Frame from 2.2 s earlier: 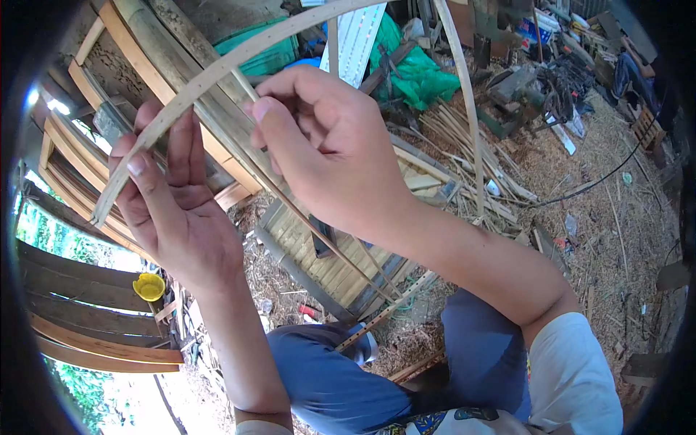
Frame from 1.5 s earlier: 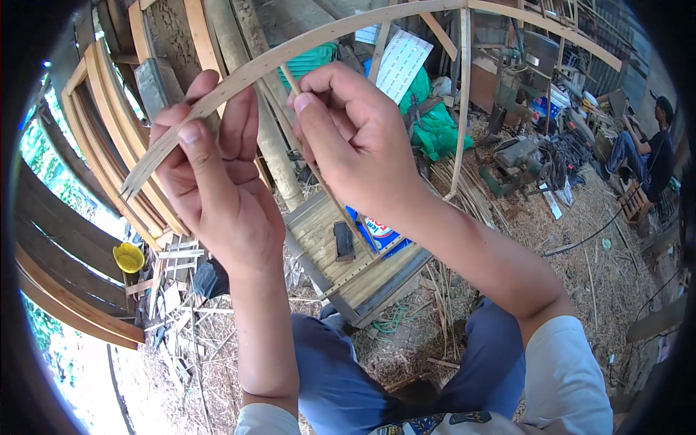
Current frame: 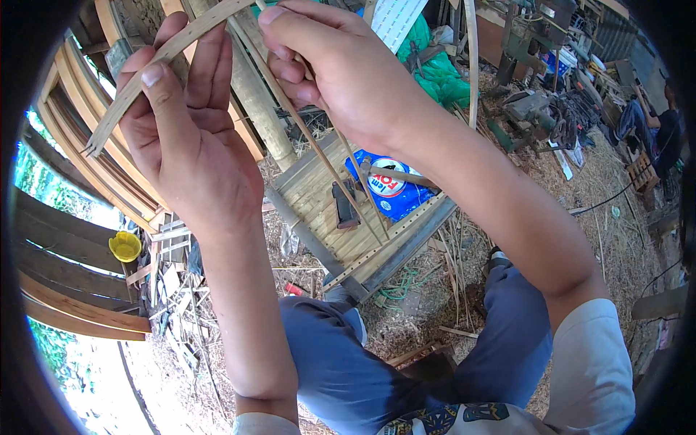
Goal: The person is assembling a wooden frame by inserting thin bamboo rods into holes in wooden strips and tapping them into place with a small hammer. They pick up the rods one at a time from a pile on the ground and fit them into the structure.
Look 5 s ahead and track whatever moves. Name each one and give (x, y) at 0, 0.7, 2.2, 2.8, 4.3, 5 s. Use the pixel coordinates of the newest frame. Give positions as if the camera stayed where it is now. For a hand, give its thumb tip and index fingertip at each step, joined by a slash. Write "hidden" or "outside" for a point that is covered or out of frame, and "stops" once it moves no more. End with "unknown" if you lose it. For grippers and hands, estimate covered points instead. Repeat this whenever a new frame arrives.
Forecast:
wooden frame with drilled strips: (223, 13) (219, 15) outside outside outside outside
small hammer: (394, 174) (394, 174) (394, 174) (394, 174) (405, 86) (610, 24)
thin bamboo rod: (346, 150) (347, 139) (340, 133) (354, 159) (429, 179) (405, 156)
left hand: (143, 76)/(158, 46) (143, 76)/(160, 48) (147, 78)/(163, 57) (166, 60)/(180, 39) (155, 96)/(195, 44) (237, 25)/(259, 7)
right hand: (264, 14)/(251, 54) (265, 16)/(277, 60) (280, 9)/(278, 54) outside (405, 108)/(416, 103) (622, 117)/(594, 93)

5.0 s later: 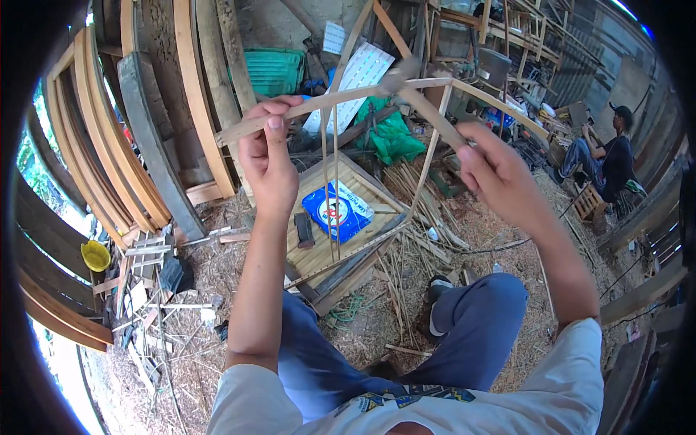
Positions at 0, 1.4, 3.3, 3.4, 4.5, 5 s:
wooden frame with drilled strips: (375, 90) (387, 87) (383, 90) (385, 90) (386, 91) (400, 92)
small hammer: (426, 109) (417, 27) (395, 79) (401, 79) (437, 113) (333, 205)
right hand: (461, 150)/(450, 141) (450, 66)/(441, 52) (442, 101)/(427, 73) (440, 102)/(425, 75) (439, 161)/(441, 134) (358, 206)/(353, 199)

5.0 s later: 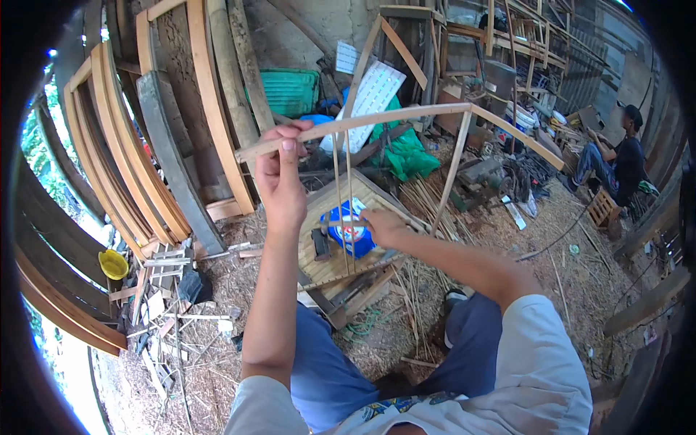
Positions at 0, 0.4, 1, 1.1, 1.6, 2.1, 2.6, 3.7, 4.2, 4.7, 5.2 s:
wooden frame with drilled strips: (397, 114) (395, 116) (391, 114) (392, 116) (379, 110) (425, 166) (433, 157) (413, 122) (420, 158) (379, 171) (365, 174)
small hammer: (346, 223) (361, 235) stops
thin bamboo rod: (350, 196) (348, 198) (350, 198) (350, 199) (342, 194) (343, 199) (343, 190) (353, 201) (330, 209) (307, 236) (298, 234)
left hand: (288, 138)/(295, 130) (287, 142)/(293, 133) (291, 142)/(294, 133) (289, 144)/(292, 134) (273, 138)/(279, 128) (268, 140)/(276, 126) (272, 142)/(273, 126) (343, 170)/(355, 167) (293, 155)/(301, 147) (271, 160)/(275, 153) (265, 164)/(271, 158)
right hand: (370, 223)/(365, 216) (351, 147)/(340, 144) (346, 142)/(340, 140) (345, 142)/(339, 141) (355, 251)/(348, 247) (355, 262)/(353, 262) (384, 251)/(380, 245) (453, 247)/(454, 243) (458, 241)/(464, 238) (442, 234)/(444, 231) (454, 234)/(455, 231)

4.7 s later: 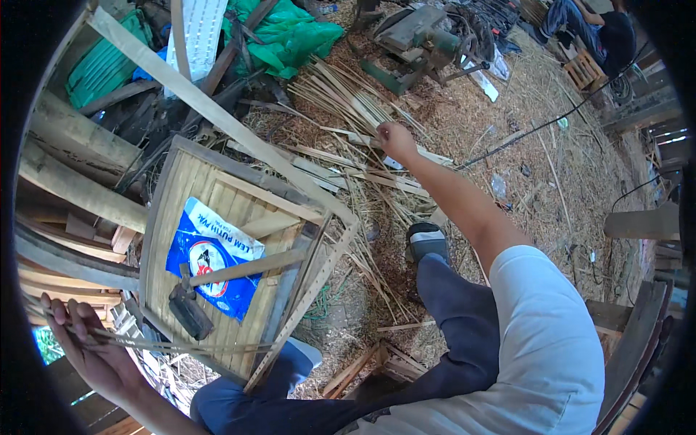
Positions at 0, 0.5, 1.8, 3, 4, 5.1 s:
wooden frame with drilled strips: (212, 114) (195, 132) (205, 120) hidden hidden hidden
thin bamboo rod: hidden hidden (375, 106) hidden (82, 379) (99, 369)
left hand: (55, 328)/(50, 295) (58, 326)/(56, 295) (56, 306)/(51, 274) unknown
right hand: (380, 135)/(382, 129) (399, 126)/(400, 121) (398, 113)/(396, 105) (505, 389)/(490, 383) outside outside

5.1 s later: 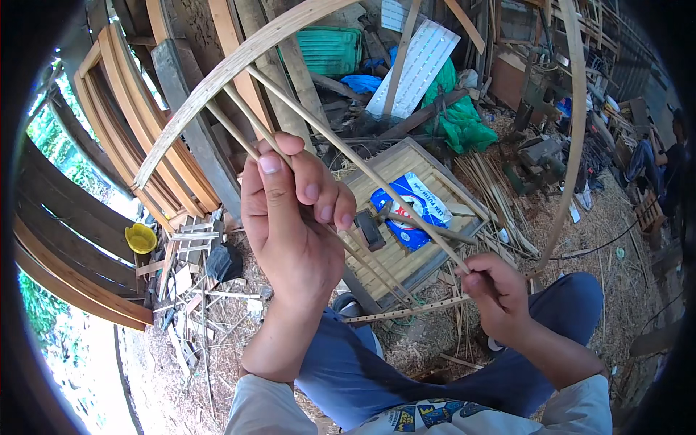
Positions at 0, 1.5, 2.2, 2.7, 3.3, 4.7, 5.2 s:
wooden frame with drilled strips: (288, 22) (544, 193) (471, 162) (486, 169) (490, 174) (495, 154) (493, 155)
thin bamboo rod: (326, 207) (356, 240) (353, 223) (368, 220) stops
thin bamboo rod: (364, 169) (364, 199) (363, 197) (373, 198) (376, 197) (380, 193) (381, 209)
left hand: (255, 155)/(292, 135) (269, 145)/(302, 129) (319, 133)/(325, 127) (350, 134)/(351, 133) (360, 146)/(355, 137) stops
right hand: (466, 277)/(462, 268) (398, 263)/(397, 255) (380, 234)/(379, 228) (388, 238)/(385, 230) (401, 262)/(401, 255) (407, 268)/(407, 260) (407, 264)/(404, 261)

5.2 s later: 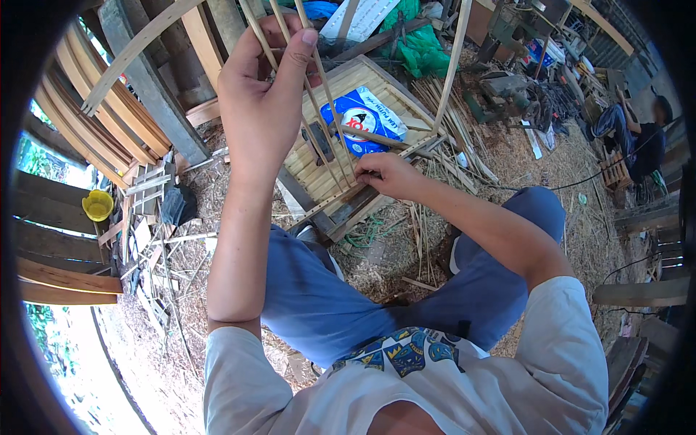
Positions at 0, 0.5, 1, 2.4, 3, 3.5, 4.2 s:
wooden frame with drilled strips: (455, 60) (454, 47) (436, 42) outside (512, 59) (528, 63) (533, 61)
small hammer: (365, 135) (365, 135) (373, 136) (518, 143) (528, 139) (532, 138) (535, 131)
thin bamboo rod: (314, 103) (308, 103) (288, 114) (337, 113) (372, 82) (407, 84) (405, 82)
thin bamboo rod: (328, 96) (322, 96) (305, 110) (352, 108) (390, 80) (420, 86) (420, 81)
left hand: (307, 32)/(304, 26) (296, 36)/(292, 30) (260, 49)/(257, 41) (339, 42)/(338, 33) (379, 6)/outside (425, 18)/(424, 16) (419, 17)/(416, 15)
right hand: (362, 177)/(359, 174) (424, 131)/(428, 125) (411, 148)/(410, 136) (511, 164)/(499, 165) (517, 171)/(505, 169) (520, 174)/(509, 172) (521, 178)/(509, 174)

